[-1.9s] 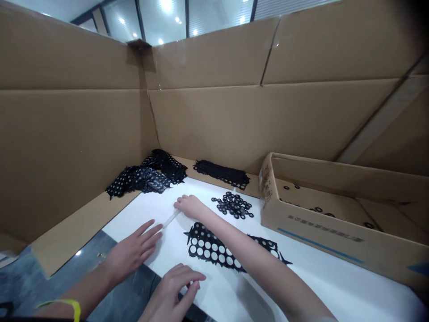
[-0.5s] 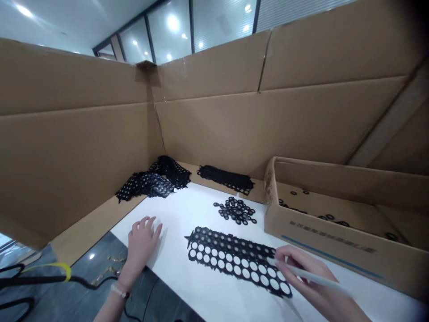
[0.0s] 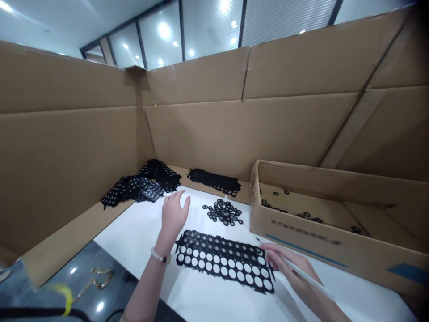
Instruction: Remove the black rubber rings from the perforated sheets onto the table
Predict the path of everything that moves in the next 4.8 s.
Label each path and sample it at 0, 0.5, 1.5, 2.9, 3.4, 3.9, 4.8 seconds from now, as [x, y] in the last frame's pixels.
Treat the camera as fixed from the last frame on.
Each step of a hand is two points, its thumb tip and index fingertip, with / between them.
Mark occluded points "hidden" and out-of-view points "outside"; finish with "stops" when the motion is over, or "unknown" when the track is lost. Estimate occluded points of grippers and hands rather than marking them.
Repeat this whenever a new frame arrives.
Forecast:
white pen-shaped craft knife: [295, 267] [271, 267] [267, 257] [280, 270] [271, 272] [264, 274] [270, 262]
black perforated rubber sheet: [223, 257] [222, 260] [233, 269] [238, 299] [240, 301] [237, 301] [237, 294]
left hand: [187, 196]/[185, 191] [232, 257]/[231, 239] [230, 243]/[229, 248] [234, 245]/[237, 244] [245, 249]/[249, 262] [242, 253]/[241, 265] [242, 243]/[232, 255]
right hand: [268, 251]/[261, 251] [261, 256]/[255, 253] [250, 255]/[259, 253] [253, 252]/[267, 257] [248, 257]/[261, 257] [245, 260]/[256, 260] [246, 252]/[260, 252]

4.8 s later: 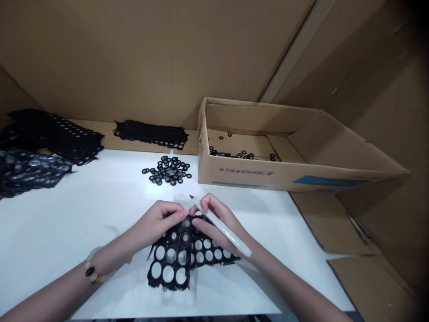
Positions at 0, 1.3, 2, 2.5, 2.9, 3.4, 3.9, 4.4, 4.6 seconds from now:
black perforated rubber sheet: [188, 248] [198, 246] [203, 241] [202, 241] [193, 237] [200, 235] [206, 241] stops
small black rubber ring: hidden [181, 215] [158, 179] hidden hidden hidden hidden hidden hidden
left hand: [188, 212]/[177, 230] [179, 212]/[179, 224] [160, 182]/[156, 187] [190, 225]/[190, 208] [183, 208]/[177, 196] [185, 210]/[180, 191] [183, 222]/[183, 224] [182, 230]/[180, 232] [183, 226]/[183, 219]
right hand: [193, 224]/[209, 215] [196, 218]/[211, 215] [200, 208]/[216, 207] [198, 212]/[214, 210] [198, 228]/[211, 213] [197, 220]/[216, 210] [195, 222]/[216, 212] [190, 229]/[212, 218] [194, 224]/[217, 214]

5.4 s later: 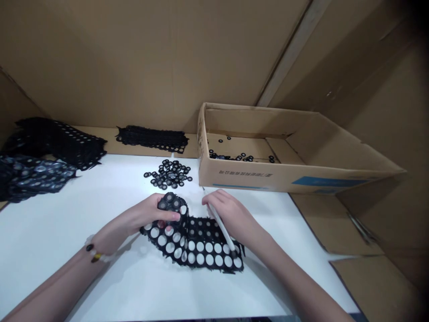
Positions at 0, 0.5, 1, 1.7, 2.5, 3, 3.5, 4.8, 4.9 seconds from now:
white pen-shaped craft knife: [219, 221] [222, 209] [222, 204] [223, 194] stops
black perforated rubber sheet: [192, 238] [193, 237] [198, 243] [204, 251] [204, 253] [206, 256] [200, 246] [219, 236] [215, 233]
right hand: [211, 206]/[204, 208] [221, 200]/[205, 198] [214, 201]/[198, 193] [194, 242]/[205, 239] [199, 237]/[205, 238] [201, 238]/[200, 238] [204, 218]/[200, 208] [238, 224]/[239, 221] unknown

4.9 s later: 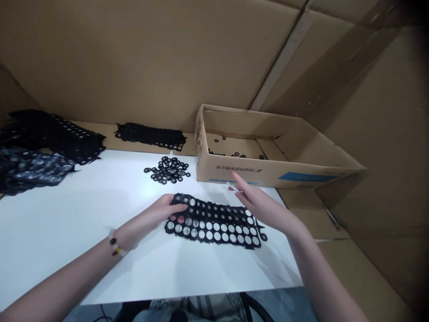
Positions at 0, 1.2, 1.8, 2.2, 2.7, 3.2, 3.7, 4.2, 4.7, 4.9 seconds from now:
white pen-shaped craft knife: [241, 193] [224, 216] [222, 224] [220, 225] [218, 220] [221, 214] [272, 238] [275, 238] [182, 201] [185, 189]
black perforated rubber sheet: [213, 222] [206, 224] [205, 223] [206, 218] [206, 215] [202, 216] stops
small black rubber ring: hidden hidden hidden hidden hidden [163, 185] [156, 169] hidden hidden hidden
left hand: [192, 208]/[192, 211] [187, 216]/[180, 219] [188, 215]/[180, 218] [190, 214]/[186, 218] [181, 207]/[180, 200] [164, 182]/[160, 190] [164, 168]/[157, 171] [165, 187]/[164, 190] [169, 218]/[172, 207] [169, 219]/[172, 208]

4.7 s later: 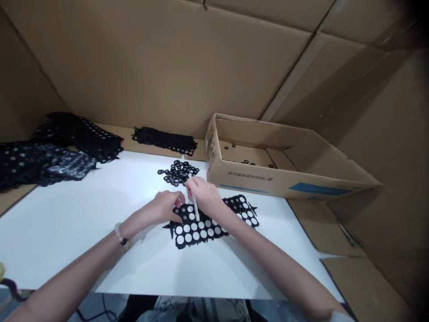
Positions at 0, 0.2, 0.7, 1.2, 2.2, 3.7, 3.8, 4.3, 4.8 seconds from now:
white pen-shaped craft knife: [194, 202] [197, 192] [221, 213] [237, 218] [236, 216] [226, 219] [225, 224] [225, 219] [218, 224]
black perforated rubber sheet: [212, 221] [210, 220] [213, 221] [215, 220] [215, 221] [214, 229] [216, 229] [212, 229] [215, 231]
small black rubber ring: hidden hidden hidden hidden hidden hidden [194, 209] [196, 206] [165, 173]
left hand: [181, 219]/[183, 208] [180, 219]/[183, 209] [193, 212]/[190, 211] [199, 210]/[195, 216] [197, 205]/[193, 212] [204, 210]/[200, 216] [206, 215]/[199, 216] [198, 203]/[191, 216] [166, 175]/[165, 173]
right hand: [193, 191]/[190, 192] [193, 183]/[191, 183] [206, 206]/[210, 207] [213, 209]/[206, 207] [213, 208]/[211, 208] [211, 213]/[210, 216] [210, 215]/[209, 219] [212, 213]/[212, 218] [211, 218]/[211, 223]

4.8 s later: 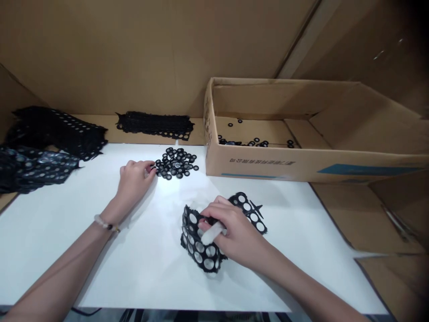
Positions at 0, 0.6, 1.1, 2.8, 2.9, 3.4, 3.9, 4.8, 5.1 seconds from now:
white pen-shaped craft knife: [213, 232] [220, 228] [217, 229] [214, 233] [217, 228] [222, 231] [226, 225] [245, 231] [245, 233]
black perforated rubber sheet: [212, 236] [209, 238] [206, 234] [215, 247] [211, 245] [211, 248] [208, 243] [200, 241] [201, 241]
left hand: [154, 169]/[154, 166] [193, 238]/[198, 225] [198, 225]/[204, 224] unknown
right hand: [205, 224]/[204, 232] [202, 223]/[203, 228] [201, 235]/[212, 237] [202, 246]/[210, 245] [202, 241]/[208, 240] [202, 240]/[211, 239] [202, 231]/[206, 223] [206, 225]/[206, 225] [206, 226]/[206, 227]

